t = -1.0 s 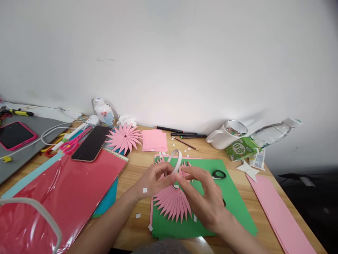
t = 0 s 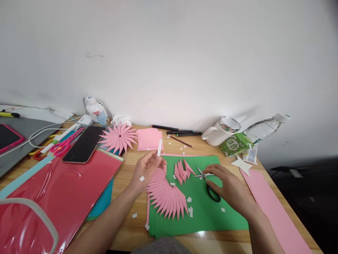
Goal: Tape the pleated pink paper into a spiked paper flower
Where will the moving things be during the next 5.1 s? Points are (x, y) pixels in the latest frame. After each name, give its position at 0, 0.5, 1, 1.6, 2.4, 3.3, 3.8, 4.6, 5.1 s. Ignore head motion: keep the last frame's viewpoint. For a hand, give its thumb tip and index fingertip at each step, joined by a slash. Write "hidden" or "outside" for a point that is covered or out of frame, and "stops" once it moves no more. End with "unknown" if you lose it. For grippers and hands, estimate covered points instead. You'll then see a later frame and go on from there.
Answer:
thin white tape roll: (160, 150) (156, 149) (155, 148) (156, 146) (159, 148) (164, 151) (167, 159) (159, 155) (163, 156)
black-handled scissors: (209, 183) (209, 179) (211, 177) (173, 180) (172, 167) (189, 154) (184, 152) (182, 169) (177, 169)
left hand: (163, 158)/(163, 159) (161, 156)/(153, 155) (160, 157)/(155, 159) (154, 154)/(153, 152) (159, 159)/(157, 163) (161, 161)/(160, 166) (167, 167)/(167, 153) (160, 160)/(157, 152) (162, 163)/(161, 162)
right hand: (208, 181)/(204, 176) (221, 189)/(209, 178) (220, 182)/(212, 172) (180, 188)/(161, 179) (172, 167)/(163, 175) (188, 153)/(178, 157) (175, 157)/(173, 150) (185, 160)/(173, 178) (179, 158)/(168, 177)

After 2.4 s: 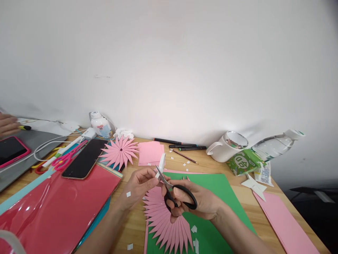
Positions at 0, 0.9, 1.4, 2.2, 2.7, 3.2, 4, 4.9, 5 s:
thin white tape roll: (161, 166) (166, 169) (170, 178) (161, 174) (165, 175) (165, 176) (144, 163) (145, 166) (145, 166)
black-handled scissors: (174, 191) (193, 179) (188, 175) (185, 197) (180, 196) (183, 199) (218, 192) stops
left hand: (159, 179)/(158, 184) (162, 181)/(161, 186) (168, 189)/(169, 172) (161, 180)/(159, 170) (163, 185)/(162, 183) (163, 186)/(161, 185) (154, 172)/(148, 155) (141, 164)/(164, 170) (140, 163)/(163, 167)
right hand: (174, 191)/(164, 198) (191, 176)/(181, 178) (176, 178)/(175, 169) (188, 183)/(174, 203) (181, 180)/(170, 201) (179, 189)/(173, 200) (225, 198)/(216, 187) (167, 173)/(167, 178) (166, 174)/(166, 177)

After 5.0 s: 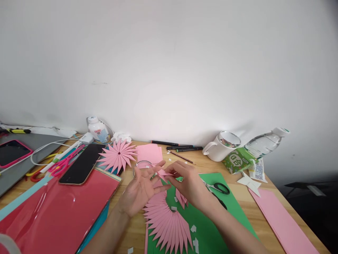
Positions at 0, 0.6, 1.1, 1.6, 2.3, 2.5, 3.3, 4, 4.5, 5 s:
folded pink paper petal: (162, 174) (161, 180) (158, 175) (154, 177) (154, 176) (155, 177) (157, 179) (157, 181) (156, 184) (156, 180)
left hand: (138, 165)/(161, 168) (143, 165)/(162, 173) (148, 172)/(158, 159) (152, 171)/(157, 172) (155, 173)/(158, 174) (157, 174)/(159, 176) (162, 178)/(164, 182) (157, 173)/(157, 181) (159, 175)/(153, 185) (162, 177)/(157, 175)
right hand: (165, 175)/(165, 178) (163, 177)/(163, 179) (169, 177)/(170, 182) (168, 178)/(168, 184) (160, 183)/(159, 187) (160, 182)/(159, 187) (163, 184)/(163, 190) (159, 183)/(160, 182) (158, 183)/(155, 186) (163, 176)/(161, 180)

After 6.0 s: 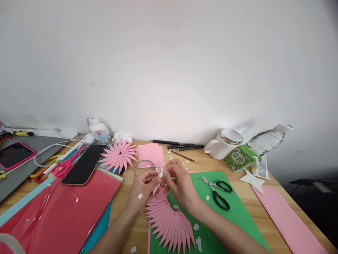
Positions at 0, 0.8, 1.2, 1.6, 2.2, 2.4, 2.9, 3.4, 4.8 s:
folded pink paper petal: (158, 181) (155, 181) (155, 181) (155, 177) (161, 174) (159, 172) (161, 173) (160, 172) (160, 177)
left hand: (163, 175)/(160, 176) (158, 172)/(161, 175) (158, 172)/(160, 175) (159, 172)/(160, 171) (165, 178)/(163, 171) (164, 176)/(161, 169) (165, 177)/(163, 173) stops
right hand: (164, 170)/(165, 177) (165, 187)/(157, 191) (164, 186)/(155, 188) (163, 180)/(155, 181) (163, 169)/(165, 171) (165, 172)/(163, 175) (164, 173)/(162, 178) (165, 175)/(161, 177) (165, 177)/(161, 180)

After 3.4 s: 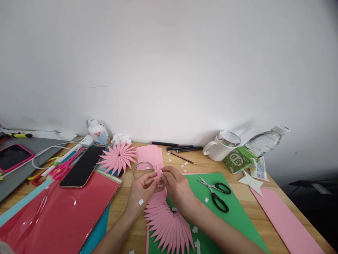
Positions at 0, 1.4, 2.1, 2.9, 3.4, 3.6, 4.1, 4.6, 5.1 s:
folded pink paper petal: (159, 174) (159, 180) (159, 180) (161, 177) (160, 177) (160, 176) (158, 175) (161, 182) (160, 179)
left hand: (164, 179)/(161, 175) (166, 181)/(163, 176) (167, 181)/(164, 178) (165, 182)/(161, 177) (165, 183)/(162, 177) (165, 181)/(159, 175) (159, 176)/(158, 168) (159, 177)/(165, 178) (165, 178)/(168, 183)
right hand: (164, 177)/(160, 179) (164, 179)/(160, 182) (164, 179)/(160, 184) (164, 178)/(162, 183) (164, 177)/(162, 181) (167, 174)/(165, 176) (215, 210)/(215, 201) (166, 176)/(165, 168) (168, 169)/(168, 171)

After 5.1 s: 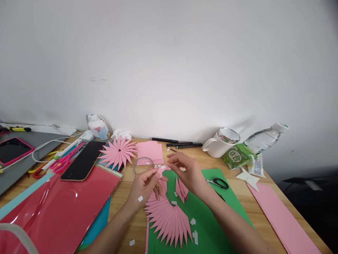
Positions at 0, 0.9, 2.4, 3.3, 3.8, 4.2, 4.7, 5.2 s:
right hand: (169, 164)/(168, 165) (165, 170)/(162, 170) (166, 172)/(164, 174) (168, 170)/(164, 174) (166, 170)/(165, 172) (167, 170)/(164, 173) (166, 171)/(164, 170) (166, 171)/(165, 174)

